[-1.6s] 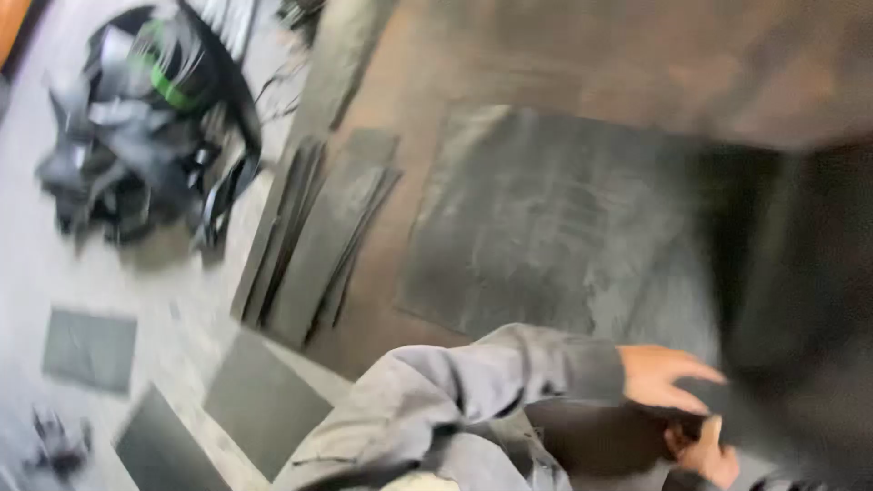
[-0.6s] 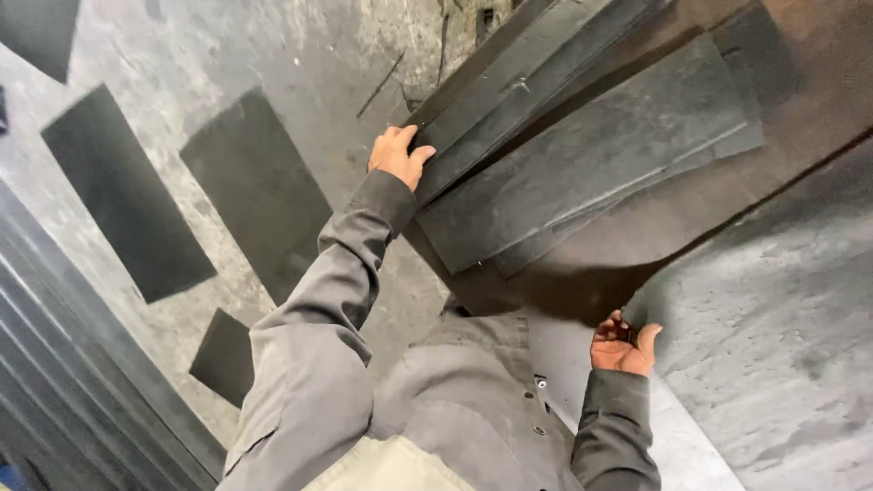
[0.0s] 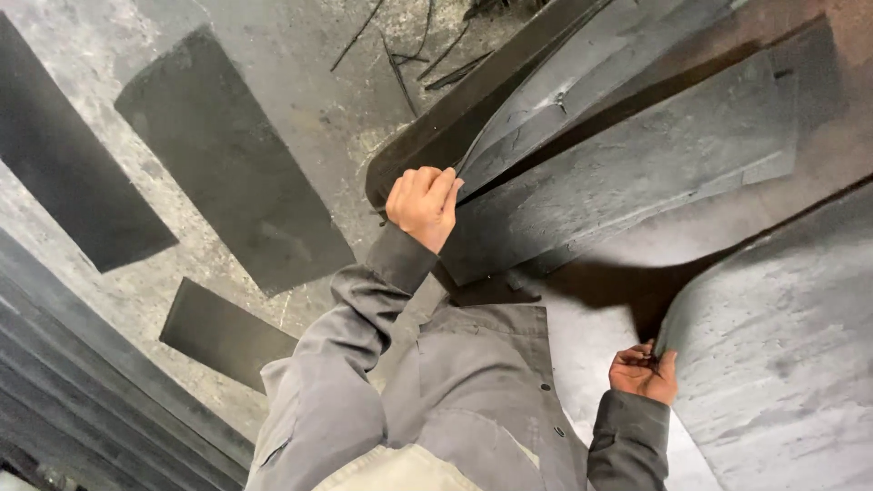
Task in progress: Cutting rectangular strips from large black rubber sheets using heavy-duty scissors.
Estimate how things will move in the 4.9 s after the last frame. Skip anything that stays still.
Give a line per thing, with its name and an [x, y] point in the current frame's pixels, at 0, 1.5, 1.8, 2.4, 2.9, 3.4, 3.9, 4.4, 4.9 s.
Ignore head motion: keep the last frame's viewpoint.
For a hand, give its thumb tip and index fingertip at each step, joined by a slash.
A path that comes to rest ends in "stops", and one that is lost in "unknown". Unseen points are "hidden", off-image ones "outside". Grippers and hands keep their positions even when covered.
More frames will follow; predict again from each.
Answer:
large black rubber sheet: [791, 355] [830, 371] outside [861, 472] [761, 439] [787, 428] [794, 422] [793, 394] [790, 444]
narrow black rubber strip: [559, 98] [579, 96] [547, 71] outside stops
left hand: [461, 183]/[452, 173] [492, 179]/[503, 173] [502, 171]/[496, 166] [620, 280]/[627, 268] [628, 347]/[628, 341] [669, 332]/[659, 319] [597, 274]/[587, 271] [592, 267]/[565, 260] [622, 307]/[598, 290]
right hand: [677, 352]/[660, 344] [686, 372]/[673, 373] [706, 389]/[686, 380] [664, 372]/[645, 369] [615, 397]/[610, 387] [696, 481]/[668, 469] outside unknown

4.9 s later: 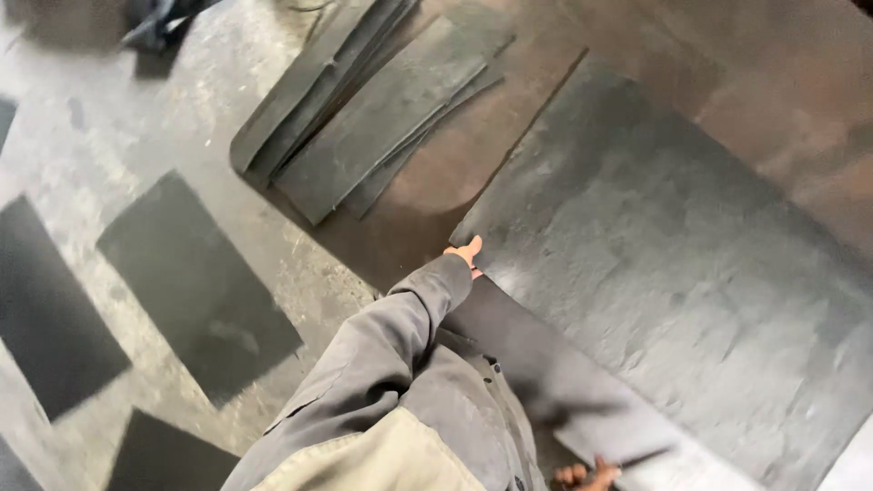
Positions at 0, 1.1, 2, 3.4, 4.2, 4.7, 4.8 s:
large black rubber sheet: [675, 273] [677, 315] [673, 301] [688, 295] [694, 294] [709, 308] [707, 308]
heavy-duty scissors: [621, 466] [568, 336] [572, 318] [580, 315] [573, 314] [604, 306] [606, 306]
left hand: [479, 241]/[467, 247] [532, 291]/[529, 296] [532, 289]/[527, 298] [523, 263]/[523, 262] [516, 249]/[521, 262] [519, 265]/[518, 269] [516, 268]/[513, 272]
right hand: [597, 469]/[582, 450] [517, 347]/[518, 332] [523, 342]/[524, 328] [532, 339]/[530, 325] [518, 334]/[537, 324] [540, 324]/[562, 312] [539, 325]/[561, 313]

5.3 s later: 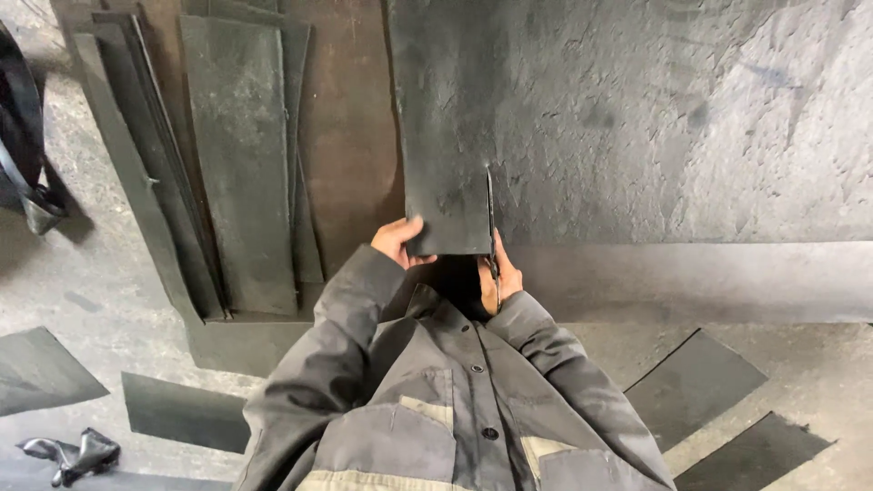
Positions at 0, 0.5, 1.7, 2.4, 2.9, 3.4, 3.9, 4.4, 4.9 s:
large black rubber sheet: [641, 109] [651, 88] [657, 67] [660, 61] [667, 45] [684, 50] [679, 33] [687, 41] [685, 38]
heavy-duty scissors: [492, 235] [492, 182] [487, 133] [483, 92] [480, 92] [480, 51] [477, 45] [477, 32] [476, 9]
left hand: [417, 216]/[428, 218] [420, 210]/[428, 208] [409, 202]/[419, 204] [395, 195]/[410, 197] [386, 191]/[402, 194] [372, 184]/[392, 184] [366, 185]/[386, 184] [356, 183]/[376, 182] [348, 187]/[371, 183]
right hand: [482, 260]/[498, 229] [480, 223]/[493, 186] [464, 184]/[486, 140] [471, 134]/[488, 101] [461, 133]/[484, 98] [468, 78]/[475, 50] [463, 77]/[475, 42] [471, 63]/[483, 25] [472, 32]/outside

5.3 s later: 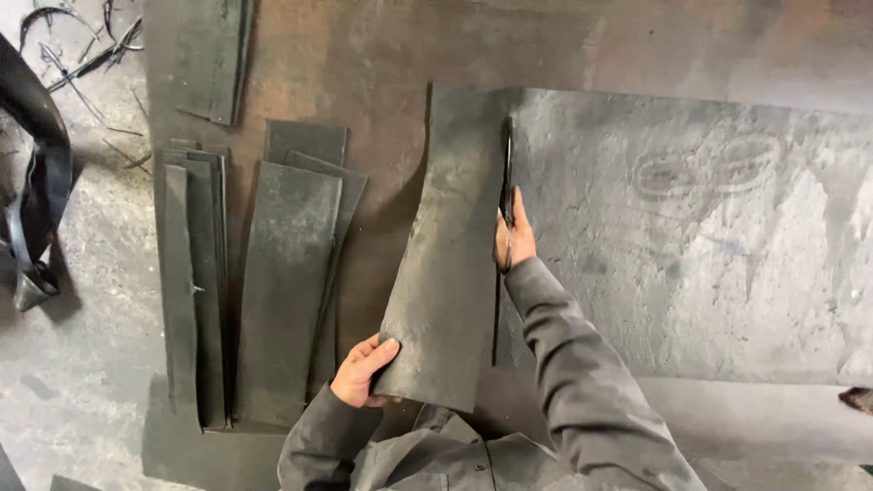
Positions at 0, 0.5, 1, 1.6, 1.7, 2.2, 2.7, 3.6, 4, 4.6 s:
large black rubber sheet: [689, 235] [646, 244] stops
heavy-duty scissors: [509, 191] [508, 141] [512, 155] [582, 349] [585, 356] [571, 353] [564, 373] [574, 371] stops
wide black rubber strip: [286, 293] [286, 293] [286, 293] [286, 293] [286, 293] [289, 306] [293, 316] [277, 337] [266, 332] [309, 276]
wide black rubber strip: hidden [400, 252] [393, 284] [371, 364] [371, 364] [371, 364] [371, 364] [371, 364] [378, 363] [414, 354]
left hand: [391, 340]/[409, 336] [388, 358]/[408, 347] [402, 378]/[408, 370] [371, 400]/[353, 394] [350, 395]/[330, 396] [320, 380]/[304, 393] [282, 392]/[287, 392] [281, 416]/[293, 399] [246, 413]/[255, 390] [296, 376]/[305, 363]
right hand: [500, 212]/[513, 185] [508, 174]/[508, 138] [497, 177]/[504, 156] [560, 364]/[603, 345] [565, 368]/[612, 351] [550, 374]/[593, 356] [540, 397]/[586, 384] [428, 353]/[475, 322] [438, 349]/[446, 335] [483, 348]/[483, 334]

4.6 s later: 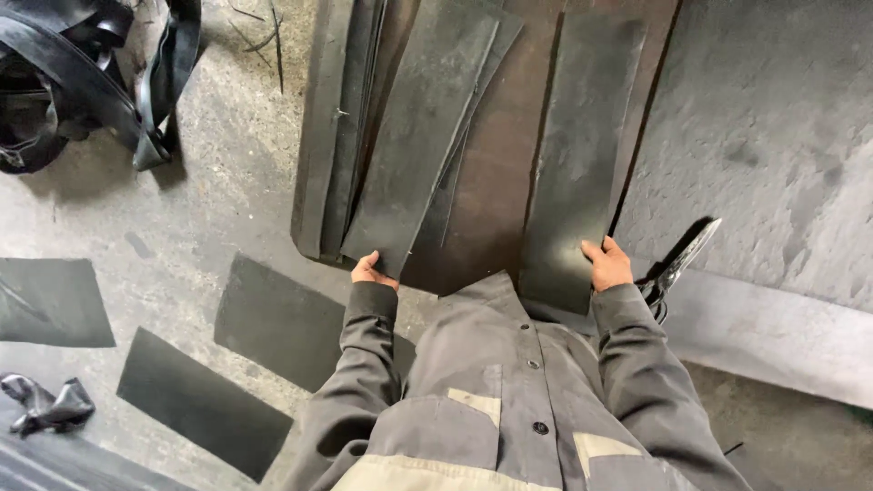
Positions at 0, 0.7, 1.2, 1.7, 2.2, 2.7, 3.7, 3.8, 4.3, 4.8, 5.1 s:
large black rubber sheet: [777, 150] [777, 150] [777, 150] [777, 150] [777, 150] [854, 255] [800, 252] [802, 251] [796, 250] stops
heavy-duty scissors: [668, 276] [668, 276] [668, 276] [668, 276] [651, 314] [626, 311] [603, 339] [609, 337] [623, 326] stops
wide black rubber strip: [423, 134] [392, 155] [392, 155] hidden hidden hidden hidden hidden hidden hidden hidden
wide black rubber strip: [581, 161] [455, 214] [411, 309] [468, 168] [449, 151] stops
left hand: [373, 251]/[380, 244] [432, 282]/[428, 258] [363, 370]/[368, 316] [366, 272]/[347, 252] [531, 269]/[523, 266] [600, 262]/[589, 258] [591, 278]/[584, 281] [593, 280]/[585, 285] stops
right hand: [586, 242]/[584, 232] [504, 270]/[502, 243] [531, 186]/[513, 192] [545, 133]/[565, 112] [625, 329]/[676, 317] [606, 336]/[629, 324] [600, 364]/[595, 342] [603, 360]/[599, 338] [621, 353]/[606, 328] stops

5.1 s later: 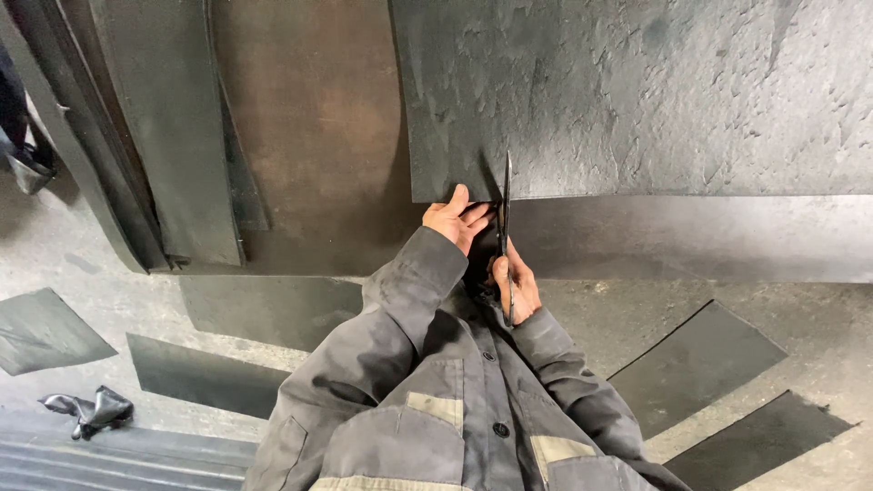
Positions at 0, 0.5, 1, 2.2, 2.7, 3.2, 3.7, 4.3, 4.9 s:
large black rubber sheet: [641, 79] [648, 77] [656, 71] [672, 47] [681, 15] outside outside outside outside
heavy-duty scissors: [505, 229] [503, 229] [499, 230] [499, 209] [499, 162] [491, 150] [496, 106] [498, 94] [503, 45]
left hand: [459, 186]/[468, 192] [460, 188]/[467, 195] [459, 189]/[464, 199] [454, 210]/[464, 222] [454, 210]/[466, 223] [451, 211]/[464, 224] [448, 211]/[464, 226] [438, 202]/[453, 221] [430, 208]/[442, 226]
right hand: [498, 260]/[498, 231] [490, 258]/[498, 226] [485, 254]/[503, 227] [492, 234]/[507, 199] [487, 198]/[502, 154] [471, 205]/[497, 157] [487, 149]/[504, 105] [483, 140]/[511, 93] [492, 94]/[513, 51]

